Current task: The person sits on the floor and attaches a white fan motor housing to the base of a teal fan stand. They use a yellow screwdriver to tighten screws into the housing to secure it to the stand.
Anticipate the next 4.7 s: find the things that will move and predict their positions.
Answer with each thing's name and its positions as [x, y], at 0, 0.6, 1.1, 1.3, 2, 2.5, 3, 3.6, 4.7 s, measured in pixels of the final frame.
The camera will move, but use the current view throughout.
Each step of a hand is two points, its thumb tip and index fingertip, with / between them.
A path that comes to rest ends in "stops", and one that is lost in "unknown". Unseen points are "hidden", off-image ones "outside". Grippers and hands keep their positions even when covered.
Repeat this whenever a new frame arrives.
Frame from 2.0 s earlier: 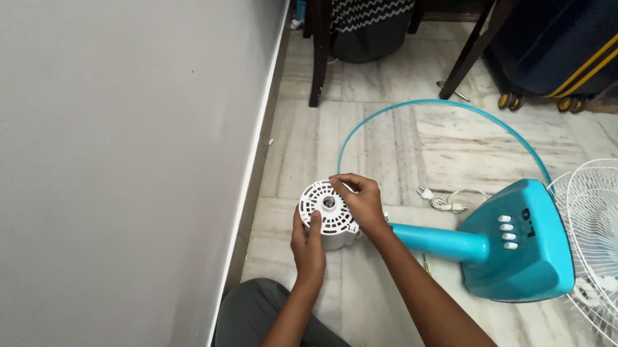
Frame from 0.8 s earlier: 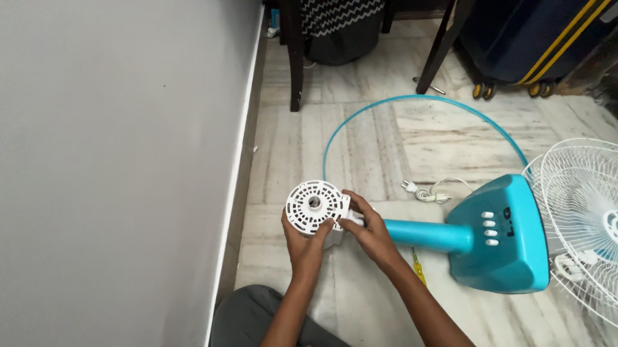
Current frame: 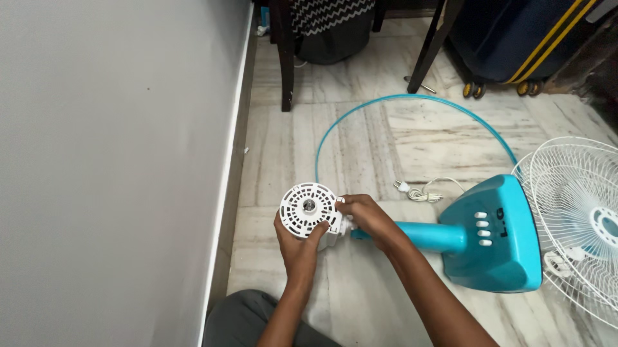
teal table fan stand with white motor housing: [417, 235] [419, 234] [421, 236] [421, 236] [421, 233] [425, 234] [426, 235] [431, 229] [438, 227]
left hand: [327, 222]/[288, 205] [328, 222]/[289, 204] [331, 222]/[290, 204] [330, 222]/[289, 206] [329, 219]/[289, 203] [327, 211]/[296, 202] [330, 209]/[313, 191] [332, 210]/[315, 202] [350, 235]/[306, 189]
right hand: [339, 204]/[335, 207] [341, 204]/[331, 206] [343, 201]/[336, 203] [341, 202]/[330, 205] [343, 197]/[335, 203] [350, 207]/[347, 196] [425, 274]/[432, 262] [479, 252]/[501, 265] [493, 241]/[529, 238]

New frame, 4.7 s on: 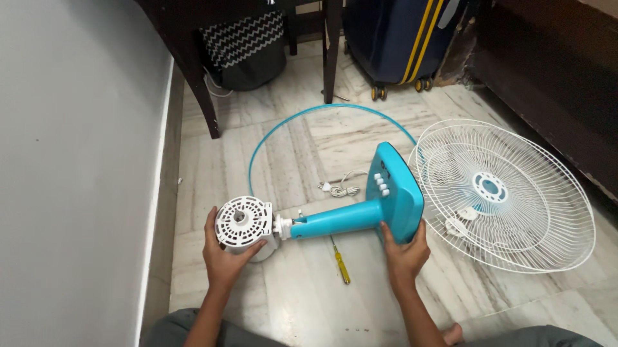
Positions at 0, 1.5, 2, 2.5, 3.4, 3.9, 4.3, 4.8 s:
teal table fan stand with white motor housing: [336, 220] [326, 216] [329, 215] [346, 213] [374, 212] stops
left hand: [263, 242]/[216, 208] [254, 241]/[219, 214] [256, 240]/[220, 212] [274, 243]/[232, 211] [289, 257]/[263, 213] [287, 258]/[262, 213] [270, 205]/[256, 190] [259, 212]/[264, 210]
right hand: [382, 223]/[410, 215] [389, 238]/[399, 215] [410, 242]/[409, 235] [394, 259]/[389, 254] [365, 259]/[361, 254] [366, 256]/[365, 250] [369, 250]/[368, 247] [375, 244]/[370, 242]

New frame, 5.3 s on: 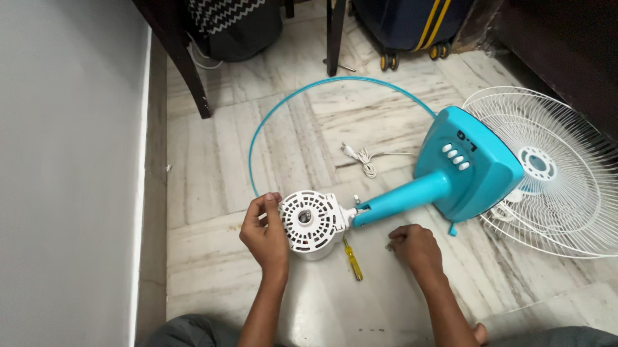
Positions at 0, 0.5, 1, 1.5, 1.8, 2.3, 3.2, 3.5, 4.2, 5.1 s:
teal table fan stand with white motor housing: [399, 200] [400, 196] [400, 196] [369, 188] [325, 166] [332, 163] [330, 160] stops
left hand: [268, 196]/[277, 197] [292, 200]/[288, 191] [320, 230]/[316, 207] [309, 259]/[299, 244] [300, 238]/[289, 228] [340, 238]/[319, 229] [329, 221]/[332, 218] [329, 216]/[331, 212] [340, 232]/[333, 215] [339, 213]/[337, 208]
right hand: [396, 242]/[392, 239] [394, 240]/[392, 237] [398, 220]/[388, 223] [387, 203]/[376, 208] [356, 177]/[345, 177] [352, 172]/[348, 184] [354, 214]/[351, 210] [357, 218]/[355, 213] [364, 224]/[360, 218] [366, 222]/[358, 209]

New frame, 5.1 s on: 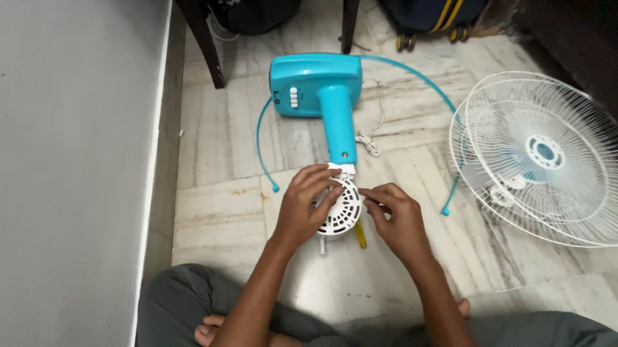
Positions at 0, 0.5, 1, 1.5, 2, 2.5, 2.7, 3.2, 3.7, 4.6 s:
right hand: [366, 202]/[360, 190] [352, 208]/[351, 202] [352, 213]/[344, 201] [353, 215]/[341, 200] [356, 215]/[343, 199] [355, 213]/[345, 200] stops

